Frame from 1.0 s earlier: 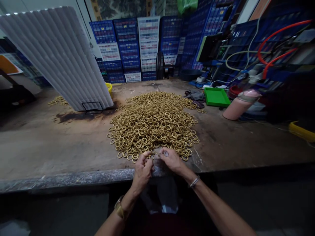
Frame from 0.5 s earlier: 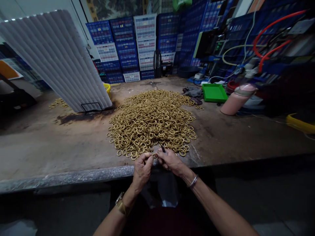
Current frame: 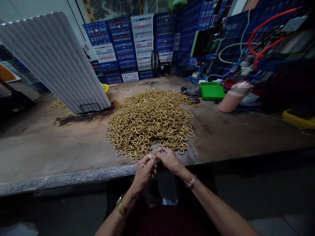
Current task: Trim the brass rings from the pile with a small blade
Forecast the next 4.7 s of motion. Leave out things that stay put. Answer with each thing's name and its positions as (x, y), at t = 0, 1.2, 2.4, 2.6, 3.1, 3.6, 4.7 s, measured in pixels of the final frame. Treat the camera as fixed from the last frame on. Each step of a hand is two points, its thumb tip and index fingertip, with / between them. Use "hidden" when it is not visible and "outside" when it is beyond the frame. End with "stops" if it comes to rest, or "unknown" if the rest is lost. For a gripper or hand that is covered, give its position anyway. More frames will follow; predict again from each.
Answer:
small dark blade: (163, 151) (164, 149) (159, 147) (159, 147) (162, 149) (157, 159) (170, 144)
left hand: (155, 157)/(156, 162) (150, 155)/(151, 160) (150, 153)/(151, 155) (152, 153)/(153, 157) (151, 155)/(152, 160) (151, 156)/(151, 160) (148, 156)/(150, 158)
right hand: (156, 152)/(158, 156) (167, 153)/(166, 150) (153, 149)/(155, 154) (152, 149)/(154, 153) (154, 150)/(157, 155) (157, 161)/(155, 164) (170, 146)/(168, 145)

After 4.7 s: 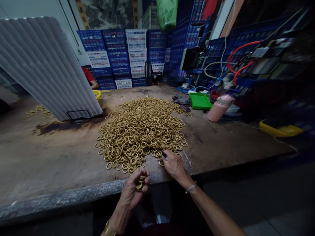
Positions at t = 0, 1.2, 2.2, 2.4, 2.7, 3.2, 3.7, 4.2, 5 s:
small dark blade: (164, 155) (156, 167) (151, 174) (152, 169) (163, 162) (161, 163) (157, 162) (156, 168) (156, 171)
bunch of brass rings: (140, 183) hidden hidden hidden (142, 192) (140, 188) hidden hidden hidden
brass ring: hidden hidden (162, 163) (162, 163) (160, 165) (155, 167) (149, 170) stops
left hand: (142, 170)/(144, 173) (146, 170)/(146, 175) (146, 171)/(146, 178) (147, 175)/(148, 183) (144, 175)/(147, 181) (142, 173)/(144, 177) (150, 175)/(151, 169) (147, 172)/(147, 173) (147, 171)/(147, 177)
right hand: (164, 157)/(162, 156) (149, 166)/(149, 171) (154, 178)/(149, 179) (155, 174)/(151, 172) (162, 165)/(161, 160) (161, 166)/(162, 161) (149, 168)/(151, 170) (149, 168)/(151, 172) (151, 170)/(151, 175)

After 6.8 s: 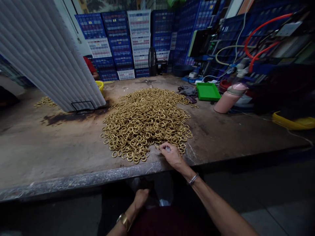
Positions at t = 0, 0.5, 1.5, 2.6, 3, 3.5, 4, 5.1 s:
small dark blade: (168, 149) (163, 158) (161, 157) (149, 149) (161, 153) (159, 151) (160, 155) (147, 136)
brass ring: (158, 147) (153, 160) (153, 160) hidden hidden hidden hidden hidden
left hand: (153, 186)/(153, 191) (152, 162)/(151, 159) (152, 160)/(152, 164) (144, 161)/(148, 163) (147, 156)/(147, 154) (151, 158)/(152, 161) (149, 158)/(150, 162) (143, 161)/(146, 160)
right hand: (162, 149)/(161, 150) (156, 159)/(156, 162) (156, 157)/(157, 162) (150, 150)/(149, 151) (154, 155)/(154, 157) (152, 154)/(155, 159) (154, 156)/(153, 159) (149, 139)/(149, 134)

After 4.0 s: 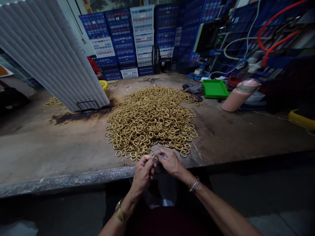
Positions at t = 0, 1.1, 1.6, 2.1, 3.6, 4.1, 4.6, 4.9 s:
small dark blade: (163, 155) (150, 135) (159, 143) (163, 151) (159, 154) (157, 149) (166, 150) (164, 150)
brass ring: hidden hidden (152, 144) (154, 158) (153, 162) hidden hidden hidden
left hand: (152, 158)/(153, 162) (147, 161)/(150, 160) (149, 157)/(148, 154) (155, 159)/(156, 160) (152, 162)/(152, 164) (148, 162)/(150, 159) (151, 159)/(151, 158) (156, 163)/(157, 159)
right hand: (158, 156)/(157, 159) (152, 138)/(152, 134) (154, 144)/(153, 144) (154, 155)/(154, 156) (162, 159)/(158, 157) (156, 152)/(158, 149) (159, 154)/(160, 154) (156, 157)/(159, 158)

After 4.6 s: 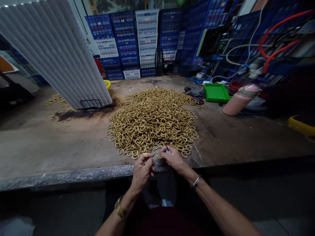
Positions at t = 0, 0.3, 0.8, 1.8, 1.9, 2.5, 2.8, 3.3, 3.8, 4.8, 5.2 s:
small dark blade: (168, 149) (166, 150) (164, 152) (159, 161) (158, 162) (155, 138) (152, 134) (164, 149) (161, 152) (158, 161) (161, 150)
bunch of brass rings: hidden hidden hidden hidden hidden (148, 172) (144, 170) (146, 166) hidden hidden (144, 171)
brass ring: (159, 155) (158, 159) (156, 157) (154, 159) hidden hidden hidden hidden hidden hidden hidden
brass ring: hidden hidden hidden hidden hidden hidden hidden (155, 149) (152, 156) (154, 159) hidden
left hand: (153, 158)/(153, 157) (158, 162)/(159, 158) (155, 158)/(156, 161) (154, 158)/(154, 164) (154, 158)/(154, 164) (149, 159)/(152, 163) (145, 159)/(149, 161) (148, 153)/(148, 152) (152, 156)/(151, 160) (152, 158)/(152, 164) (147, 157)/(149, 162)
right hand: (161, 153)/(162, 154) (158, 156)/(160, 157) (156, 154)/(159, 159) (159, 161)/(157, 163) (161, 164)/(157, 164) (157, 141)/(156, 134) (156, 137)/(154, 135) (157, 149)/(156, 151) (153, 153)/(157, 156) (157, 162)/(155, 163) (159, 153)/(158, 151)

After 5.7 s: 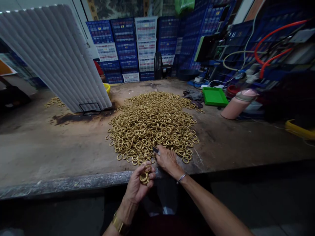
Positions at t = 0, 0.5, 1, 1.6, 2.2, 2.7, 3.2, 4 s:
small dark blade: (156, 150) (165, 154) (163, 158) (159, 167) (157, 164) (143, 148) (139, 147) (158, 158)
bunch of brass rings: (144, 178) hidden hidden hidden hidden (139, 179) (133, 178) hidden
left hand: (145, 165)/(149, 165) (153, 164)/(153, 160) (155, 165)/(155, 169) (153, 164)/(152, 168) (153, 166)/(152, 172) (140, 167)/(142, 170) (135, 164)/(137, 168) (150, 163)/(150, 164)
right hand: (157, 154)/(158, 152) (158, 159)/(159, 158) (154, 161)/(157, 164) (158, 168)/(156, 171) (159, 169)/(155, 170) (143, 151)/(141, 148) (140, 148)/(139, 148) (151, 161)/(154, 166)

